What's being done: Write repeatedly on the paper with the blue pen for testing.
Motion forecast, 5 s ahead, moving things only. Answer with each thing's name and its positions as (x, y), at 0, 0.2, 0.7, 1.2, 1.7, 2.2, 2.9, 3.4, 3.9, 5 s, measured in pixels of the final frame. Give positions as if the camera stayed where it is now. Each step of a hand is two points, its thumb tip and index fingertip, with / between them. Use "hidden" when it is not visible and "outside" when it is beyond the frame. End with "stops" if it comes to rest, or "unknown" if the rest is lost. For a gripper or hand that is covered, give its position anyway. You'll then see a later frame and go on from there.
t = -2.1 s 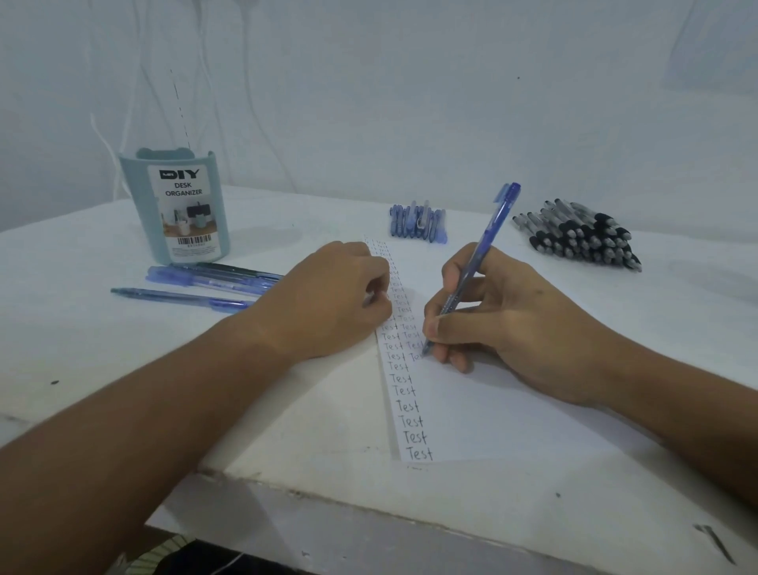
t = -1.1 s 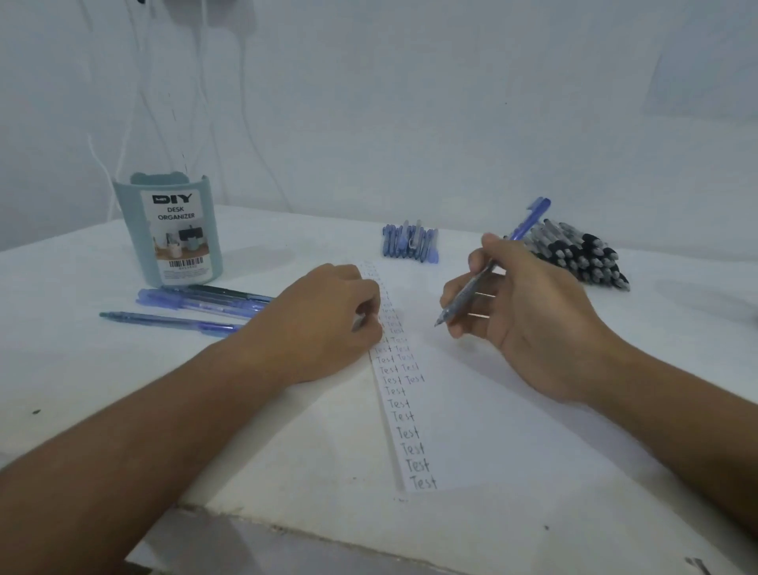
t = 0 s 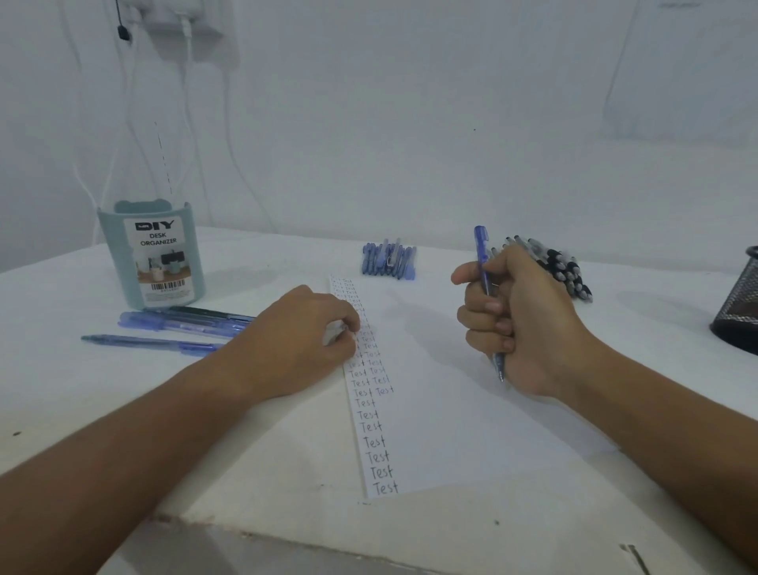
blue ballpoint pen: (489, 301) (487, 298) (452, 234) (406, 259) (402, 261) hidden hidden hidden hidden hidden
dark green pen: (213, 313) (213, 313) (213, 313) (213, 313) (213, 313) (213, 313) (218, 312) (289, 269) (444, 235) (430, 326)
left hand: (354, 324)/(365, 322) (355, 326)/(364, 322) (352, 326)/(363, 323) (355, 320)/(368, 315) (352, 321)/(367, 318) (370, 341)/(350, 356) (366, 353)/(362, 351) (355, 357)/(361, 353) (366, 351)/(366, 350) (361, 354)/(367, 348)
right hand: (481, 274)/(460, 282) (478, 275)/(460, 286) (443, 236)/(446, 234) (405, 249)/(406, 246) (408, 246)/(408, 244) (367, 253)/(366, 257) (271, 317)/(271, 317) (329, 237)/(328, 244) (462, 206)/(456, 205) (403, 364)/(415, 323)

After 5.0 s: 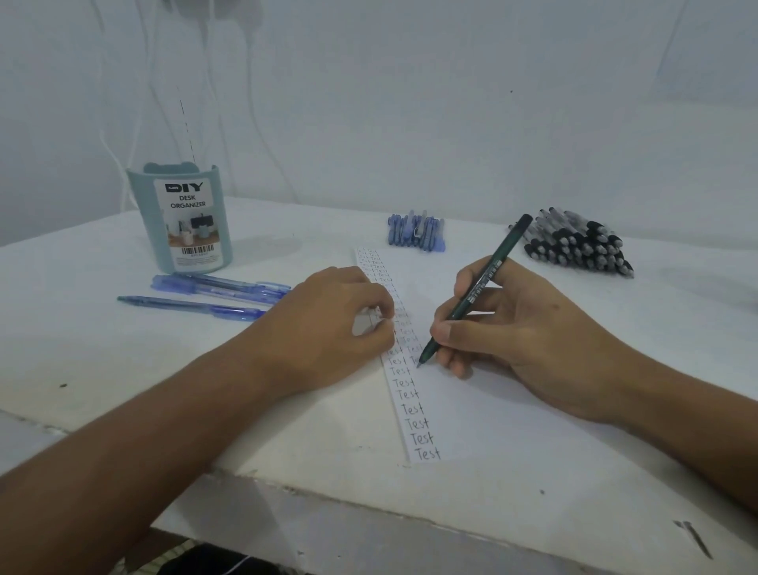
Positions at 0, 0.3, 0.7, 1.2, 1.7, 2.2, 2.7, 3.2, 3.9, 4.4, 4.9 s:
dark green pen: (475, 290) (475, 294) (478, 291) (483, 291) (485, 290) (510, 250) (531, 230) outside hidden outside outside
white sheet of paper: (486, 377) (486, 377) (486, 377) (486, 377) (486, 377) (470, 351) (467, 328) (457, 316) stops
left hand: (394, 321)/(397, 317) (393, 320)/(397, 317) (393, 321)/(395, 319) (393, 319)/(398, 318) (397, 318)/(397, 318) (396, 318)/(399, 302) (378, 291)/(385, 287) outside/(754, 281) unknown
right hand: (439, 332)/(453, 291) (439, 338)/(455, 296) (441, 335)/(457, 293) (443, 338)/(461, 295) (448, 334)/(464, 293) (466, 274)/(481, 255) (487, 247)/(496, 237) outside unknown

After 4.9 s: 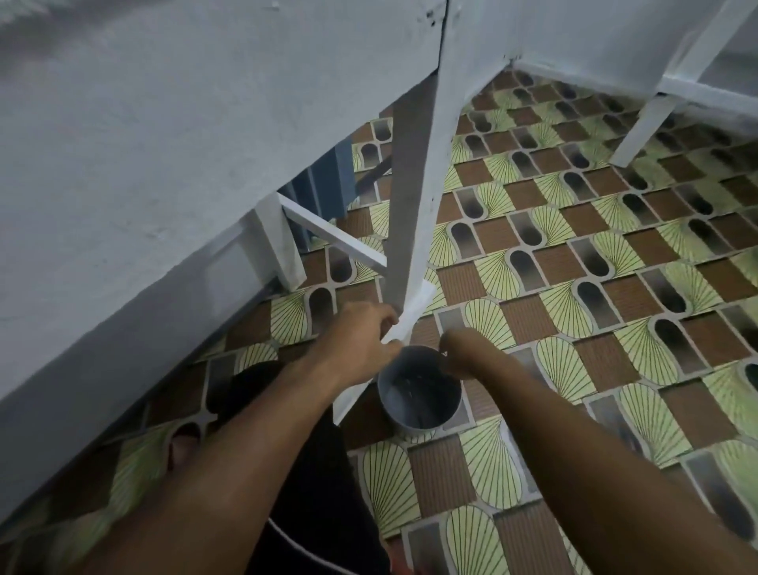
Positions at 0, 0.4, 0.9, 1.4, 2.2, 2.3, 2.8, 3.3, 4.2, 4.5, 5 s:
dark green pen: (443, 390) (420, 420) hidden hidden hidden hidden hidden hidden hidden hidden hidden
left hand: (402, 338)/(399, 315) (411, 310)/(409, 285) (437, 12)/outside unknown
right hand: (443, 367)/(445, 352) (453, 329)/(448, 312) (468, 87)/(443, 49) unknown

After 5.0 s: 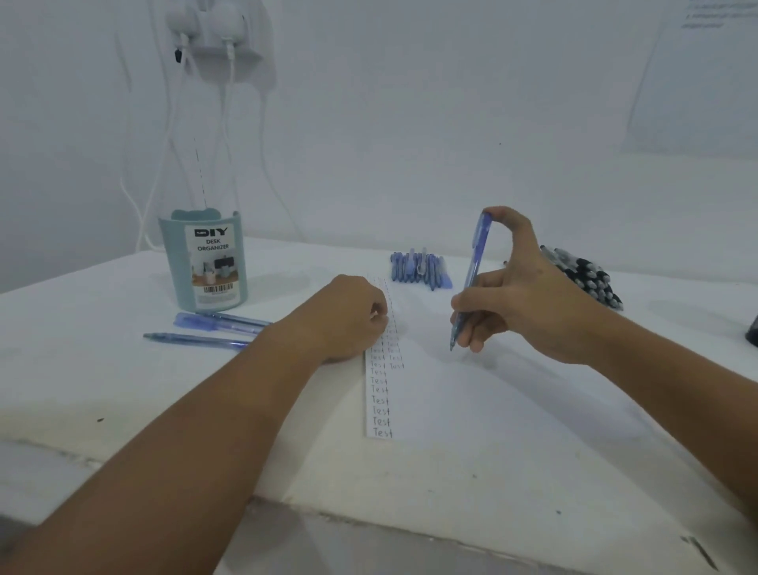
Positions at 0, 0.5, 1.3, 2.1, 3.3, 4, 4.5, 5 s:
blue ballpoint pen: (470, 280) (449, 298) (445, 306) (446, 302) (493, 264) (470, 251) (432, 269) (432, 269)
right hand: (452, 306)/(472, 207) (405, 336)/(425, 304) (403, 349)/(422, 319) (409, 353)/(425, 321) (471, 236)/(461, 246) (464, 247)/(472, 251) (428, 255)/(435, 257) (427, 283)/(431, 259)

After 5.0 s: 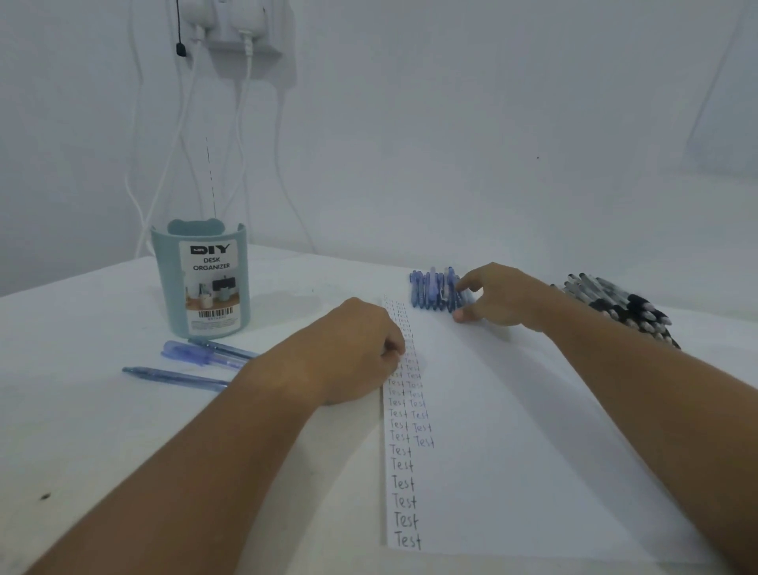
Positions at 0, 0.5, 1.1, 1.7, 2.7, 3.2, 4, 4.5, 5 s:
blue ballpoint pen: (226, 349) (226, 349) (226, 349) (242, 381) (365, 329) (505, 283) (554, 335) (507, 403) (506, 407)
blue pen with teal barrel: (181, 378) (181, 378) (181, 378) (226, 394) (360, 334) (364, 340) (393, 363) (313, 372) (313, 372)
light blue translucent pen: (205, 357) (205, 357) (205, 357) (261, 373) (355, 329) (355, 334) (270, 344) (280, 345) (280, 345)
left hand: (396, 342)/(404, 355) (362, 309)/(381, 317) (272, 273)/(295, 268) (270, 266)/(295, 264) (344, 321)/(353, 316) (348, 326)/(351, 326) (402, 353)/(406, 355) (416, 358)/(411, 358) (407, 356)/(408, 359)
right hand: (453, 313)/(456, 284) (428, 296)/(432, 280) (304, 363)/(305, 361) (275, 380)/(279, 362) (390, 332)/(378, 312) (507, 253)/(508, 267) (525, 292)/(510, 300) (443, 415)/(466, 379) (441, 421)/(469, 385)

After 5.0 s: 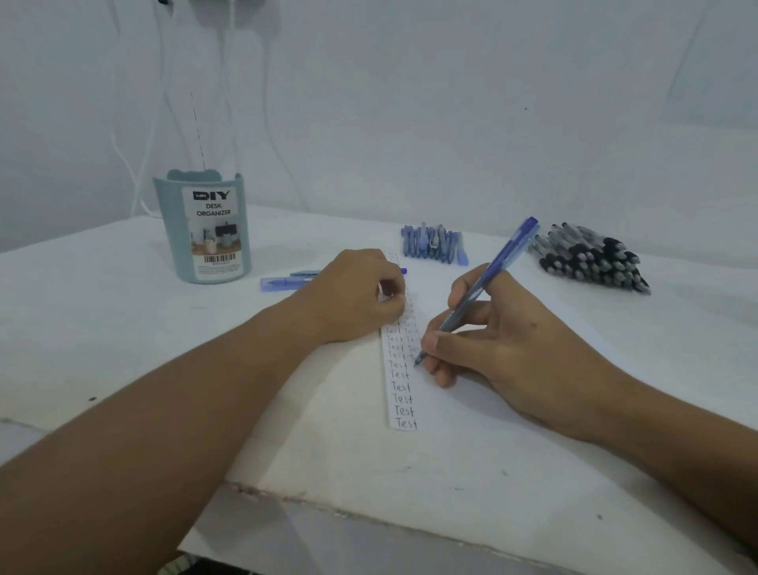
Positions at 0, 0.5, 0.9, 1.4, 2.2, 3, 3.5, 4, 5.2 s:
blue ballpoint pen: (477, 290) (479, 291) (481, 290) (489, 291) (511, 253) (488, 210) (460, 240) stops
blue pen with teal barrel: (314, 273) (314, 273) (314, 273) (314, 273) (314, 273) (314, 273) (314, 273) (314, 273) (526, 229)
right hand: (429, 337)/(453, 305) (431, 338)/(457, 308) (436, 341)/(457, 307) (439, 338)/(463, 305) (495, 225)/(480, 250) (477, 213)/(476, 213) (474, 234)/(475, 226) (462, 229)/(468, 234) (525, 190)/(509, 191)

